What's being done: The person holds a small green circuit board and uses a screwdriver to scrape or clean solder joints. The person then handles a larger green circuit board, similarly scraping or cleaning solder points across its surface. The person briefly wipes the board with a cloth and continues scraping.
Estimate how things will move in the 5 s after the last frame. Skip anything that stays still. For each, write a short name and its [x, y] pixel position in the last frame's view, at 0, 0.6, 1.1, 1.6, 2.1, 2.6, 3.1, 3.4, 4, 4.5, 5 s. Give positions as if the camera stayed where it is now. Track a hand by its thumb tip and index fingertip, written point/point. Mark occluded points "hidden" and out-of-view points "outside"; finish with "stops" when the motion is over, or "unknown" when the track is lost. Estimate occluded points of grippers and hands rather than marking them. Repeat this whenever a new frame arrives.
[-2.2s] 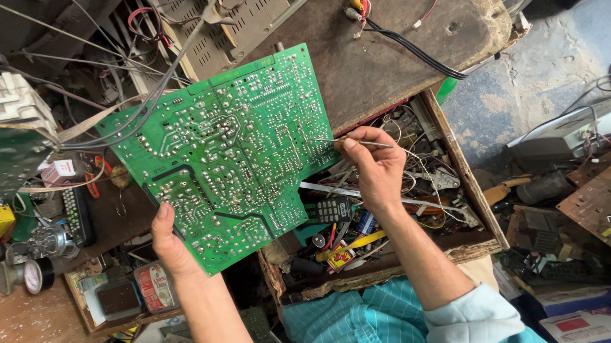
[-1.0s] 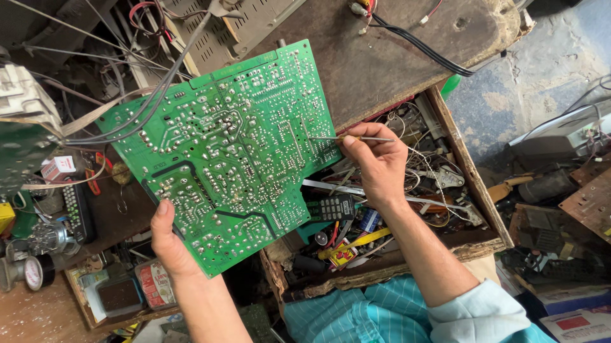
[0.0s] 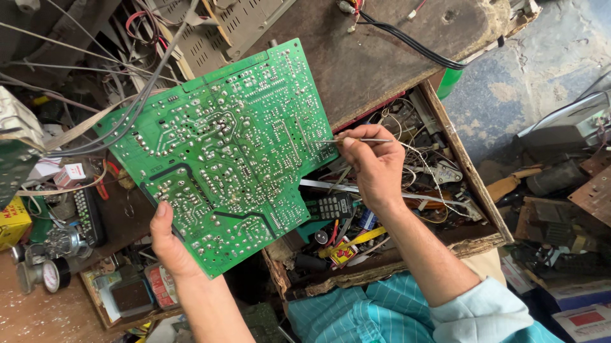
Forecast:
thin metal screwdriver: [353, 140] [355, 144] [351, 145] [357, 145] [353, 151] [334, 132] stops
right hand: [349, 141]/[349, 137] [352, 142]/[354, 139] [350, 146]/[351, 142] [354, 146]/[356, 142] [350, 152]/[351, 147] [328, 137]/[329, 126] [324, 136]/[323, 127] [327, 139]/[328, 132] stops

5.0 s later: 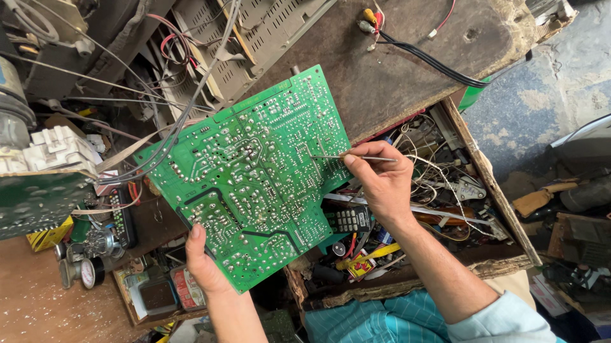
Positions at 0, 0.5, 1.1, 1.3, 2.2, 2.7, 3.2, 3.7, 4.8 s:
large green circuit board: [252, 179] [254, 181] [251, 189] [250, 191] [250, 184] [252, 181] [251, 181] [250, 179] [251, 185]
thin metal screwdriver: [354, 158] [372, 151] [362, 163] [357, 163] [367, 182] [363, 175] [369, 182] [369, 166] [372, 171]
right hand: [350, 158]/[351, 154] [368, 152]/[371, 146] [359, 167]/[358, 158] [352, 167]/[351, 158] [364, 183]/[365, 181] [360, 177]/[359, 171] [368, 182]/[369, 180] [367, 169]/[367, 163] [372, 171]/[376, 168]

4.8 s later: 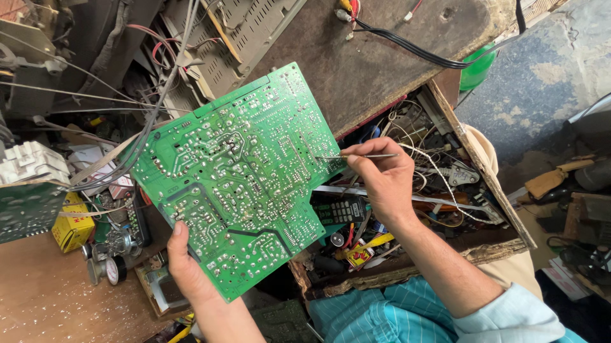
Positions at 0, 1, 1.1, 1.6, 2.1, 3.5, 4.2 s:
thin metal screwdriver: [355, 156] [363, 155] [370, 173] [336, 187] [334, 186] [328, 183] [325, 178]
right hand: [355, 157]/[358, 153] [357, 160]/[358, 151] [352, 171]/[353, 160] [328, 188]/[335, 187] [327, 187]/[332, 186] [325, 183]/[328, 184] [323, 183]/[330, 187]

